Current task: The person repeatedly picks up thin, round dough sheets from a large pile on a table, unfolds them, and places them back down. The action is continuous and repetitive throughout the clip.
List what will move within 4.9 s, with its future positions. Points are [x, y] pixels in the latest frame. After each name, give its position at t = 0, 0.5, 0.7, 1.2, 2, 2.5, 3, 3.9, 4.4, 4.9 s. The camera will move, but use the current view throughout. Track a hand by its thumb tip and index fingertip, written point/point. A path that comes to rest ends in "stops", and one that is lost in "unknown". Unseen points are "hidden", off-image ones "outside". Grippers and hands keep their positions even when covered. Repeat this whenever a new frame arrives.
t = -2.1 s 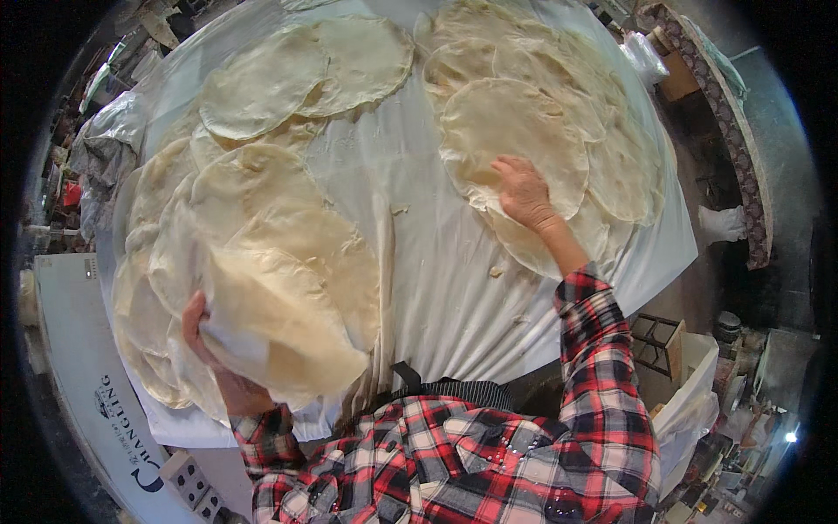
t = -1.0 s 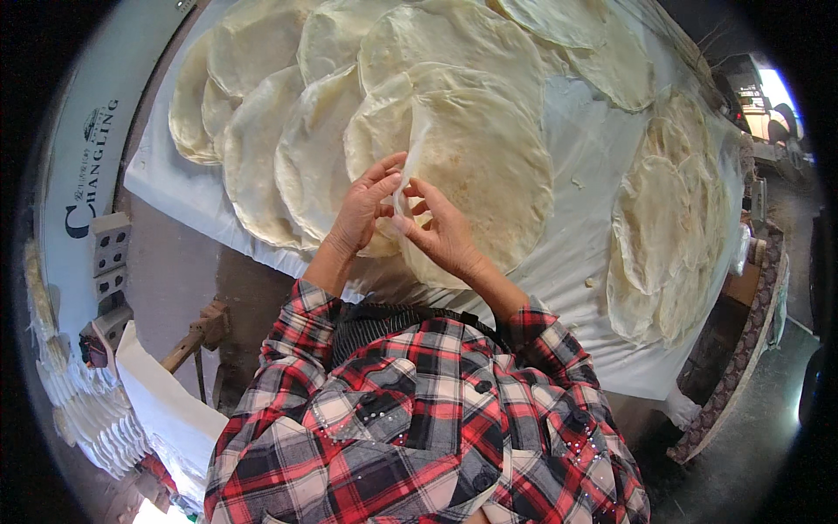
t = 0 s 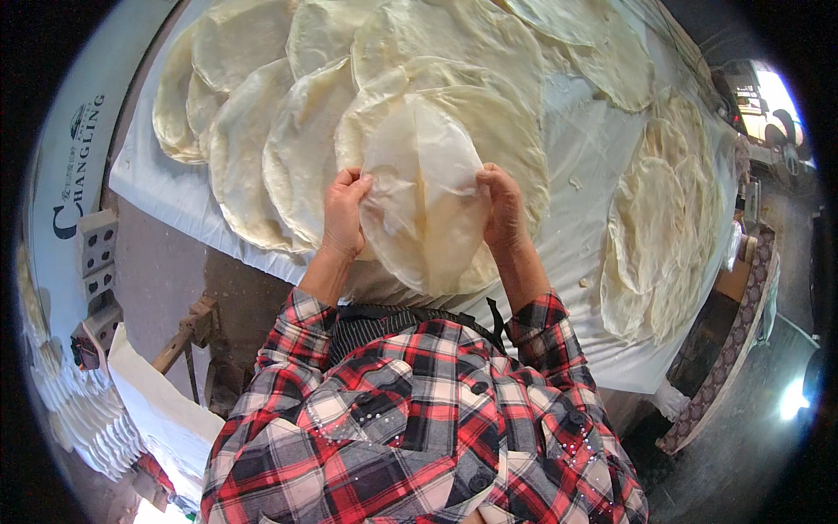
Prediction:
thin round dough sheet: [456, 190] [454, 182] [464, 187] [547, 256] [626, 301] [731, 253] [675, 149] hidden hidden hidden
thin round dough sheet: [399, 194] [388, 180] [396, 177] [398, 184] [414, 201] [409, 158] [535, 142] [649, 162] stops
left hand: [371, 176]/[378, 168] [408, 235]/[406, 216] [387, 201]/[402, 196] [331, 167]/[361, 155] [336, 171]/[357, 151] [361, 130]/[375, 110] [504, 110]/[509, 97] [547, 194]/[564, 163] [555, 214]/[564, 188] [564, 219]/[573, 193]
right hand: [477, 175]/[469, 174] [409, 238]/[414, 206] [476, 205]/[458, 179] [617, 257]/[610, 230] [697, 336]/[694, 317] [746, 232]/[750, 212] [630, 183]/[635, 166] [664, 180]/[665, 168] [558, 54]/[557, 36] [529, 40]/[521, 25]

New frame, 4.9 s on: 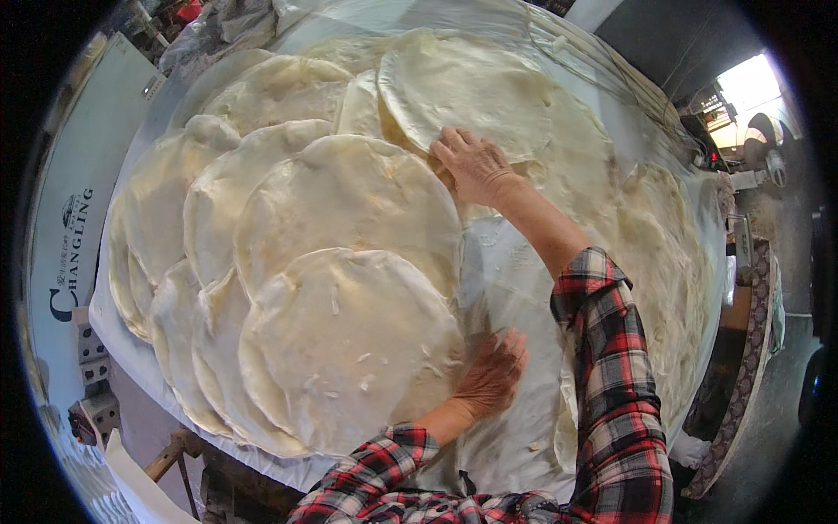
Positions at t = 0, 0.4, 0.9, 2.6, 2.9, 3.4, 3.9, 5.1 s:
thin round dough sheet: [465, 98] [455, 90] [454, 323] [399, 434] [404, 430] [398, 444] [367, 464] [376, 424]
thin round dough sheet: hidden hidden hidden hidden hidden hidden [333, 423] [299, 383]
left hand: [513, 382]/[523, 351] [515, 380]/[523, 355] [458, 359]/[474, 336] [361, 442]/[363, 406] [365, 441]/[371, 418] [374, 442]/[376, 422] [314, 419]/[327, 394] [249, 330]/[261, 330]
right hand: [456, 167]/[443, 148] [476, 132]/[467, 122] [581, 399]/[558, 400] [374, 442]/[378, 435] [384, 436]/[384, 428] [389, 459]/[390, 434] [404, 433]/[394, 408] [438, 396]/[431, 371]

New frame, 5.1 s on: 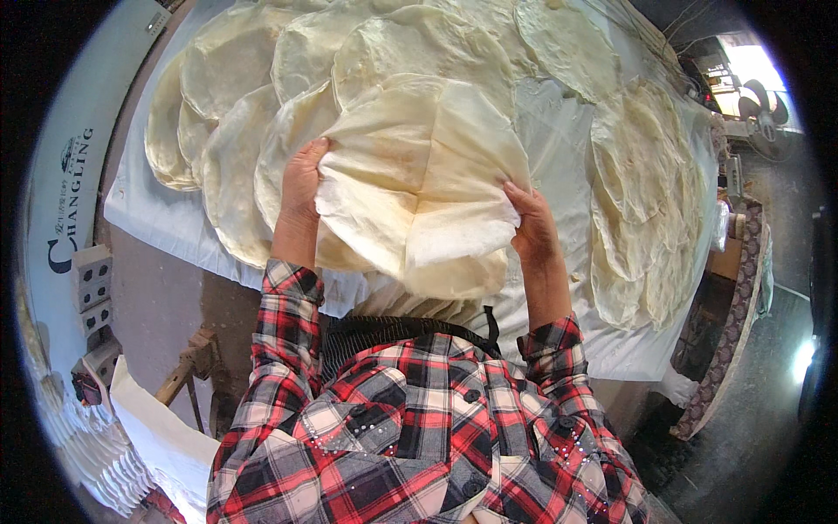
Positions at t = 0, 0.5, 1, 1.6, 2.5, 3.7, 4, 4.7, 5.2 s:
thin round dough sheet: [469, 183] [444, 190] [505, 196] [558, 264] [655, 244] [623, 271] stops
thin round dough sheet: [373, 183] [372, 194] [382, 184] [342, 171] [396, 159] [462, 199] [471, 201] stops
thin round dough sheet: hidden hidden hidden [348, 172] [416, 164] [457, 202] stops
left hand: [324, 142]/[336, 141] [353, 216]/[351, 198] [329, 198]/[354, 186] [268, 173]/[293, 147] [363, 84]/[388, 89] [404, 232]/[408, 216] [413, 232]/[415, 224] [415, 245]/[416, 225] [423, 259]/[421, 242]
right hand: [507, 184]/[496, 171] [467, 182]/[458, 168] [557, 186]/[536, 170] [633, 277]/[627, 250] [608, 234]/[609, 218] [419, 262]/[423, 244] [427, 262]/[431, 254] [427, 252]/[427, 252] [431, 273]/[430, 234]

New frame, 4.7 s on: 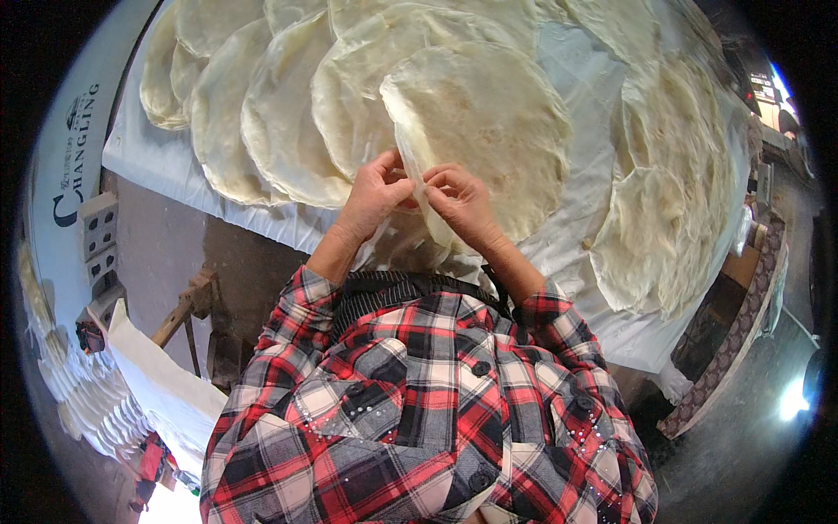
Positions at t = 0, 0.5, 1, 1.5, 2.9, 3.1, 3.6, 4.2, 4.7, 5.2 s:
thin round dough sheet: [481, 141] [480, 139] [477, 148] [529, 117] [650, 148] [640, 144] [639, 141] [639, 141] hidden hidden
thin round dough sheet: [474, 144] [472, 142] [427, 158] [367, 103] [423, 63] [462, 61] [734, 124] [615, 171] [593, 176] [625, 202]
thin round dough sheet: [613, 26] [613, 26] [613, 26] [613, 26] [613, 26] [613, 26] [613, 26] [613, 26] [613, 26] outside
left hand: [414, 182]/[418, 162] [424, 199]/[424, 182] [429, 193]/[429, 168] [279, 143]/[294, 133] [300, 88]/[325, 50] [335, 75]/[365, 30] [674, 52]/[697, 65] [510, 202]/[541, 166] [514, 257]/[546, 253] [477, 209]/[507, 190]
right hand: [427, 191]/[427, 192] [430, 215]/[432, 172] [480, 185]/[471, 157] [612, 158]/[595, 134] [632, 197]/[639, 178] [628, 205]/[636, 192] [569, 240]/[565, 232] [593, 223]/[596, 196] [622, 264]/[612, 263] [555, 18]/outside

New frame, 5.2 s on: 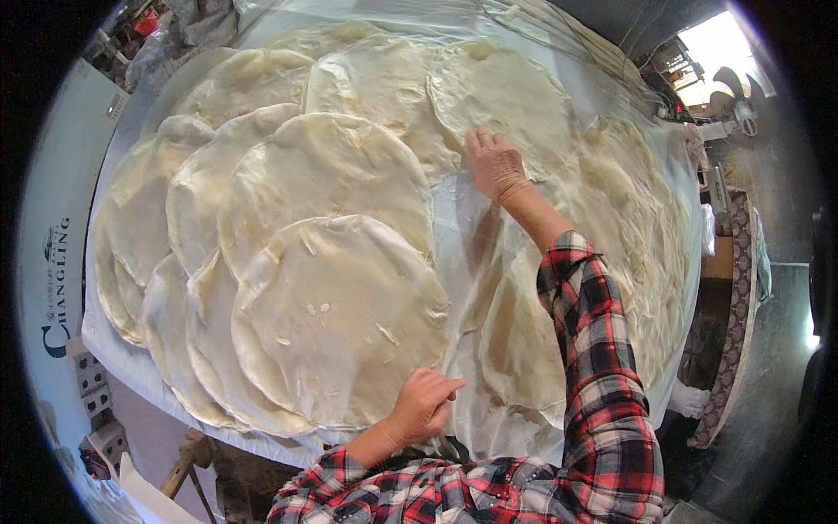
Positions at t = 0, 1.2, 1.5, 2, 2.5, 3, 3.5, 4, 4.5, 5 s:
thin round dough sheet: [501, 107] [409, 365] [401, 375] [408, 363] [492, 376] [601, 343] [660, 253] [650, 201] [641, 274] [641, 274]
thin round dough sheet: hidden [406, 380] [396, 389] [382, 377] [376, 391] [431, 371] [461, 308] [424, 318] [438, 374] [448, 412]
thin round dough sheet: hidden hidden hidden hidden [381, 363] [424, 351] [445, 293] [404, 304] [430, 329] [447, 355]
left hand: [444, 404]/[465, 385] [345, 380]/[350, 352] [360, 375]/[362, 348] [373, 364]/[384, 350] [305, 332]/[324, 319] [314, 322]/[331, 313] [314, 322]/[327, 313] [320, 352]/[316, 329] [382, 412]/[373, 366] [400, 406]/[402, 382]
right hand: [481, 158]/[476, 134] [452, 409]/[434, 397] [399, 406]/[391, 373] [395, 371]/[395, 344] [559, 298]/[550, 287] [661, 262]/[652, 261] [743, 217]/[737, 214] [632, 188]/[633, 190] [475, 377]/[469, 361] [422, 416]/[425, 393]

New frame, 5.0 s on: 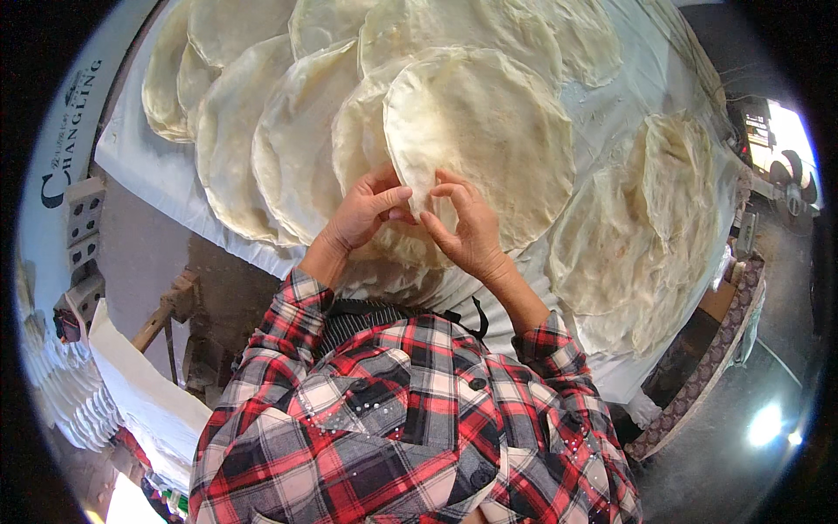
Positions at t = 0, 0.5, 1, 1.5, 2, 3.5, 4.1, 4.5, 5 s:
thin round dough sheet: [479, 147] [475, 144] [490, 152] [576, 232] [653, 318] [635, 295] stops
thin round dough sheet: [477, 149] [475, 147] [427, 158] [375, 192] [309, 138] [449, 155] [459, 152] [544, 130] [575, 196]
left hand: [406, 188]/[417, 170] [417, 187]/[427, 158] [418, 175]/[430, 154] [275, 142]/[298, 131] [235, 120]/[269, 105] [372, 178]/[378, 161] [381, 140]/[384, 155] [446, 123]/[461, 104] [528, 225]/[523, 209]
right hand: [423, 217]/[437, 190] [418, 207]/[430, 165] [481, 174]/[472, 162] [620, 237]/[615, 237] [698, 346]/[696, 331] [513, 214]/[509, 207] [542, 204]/[536, 194] [654, 153]/[648, 122] [625, 267]/[635, 260]

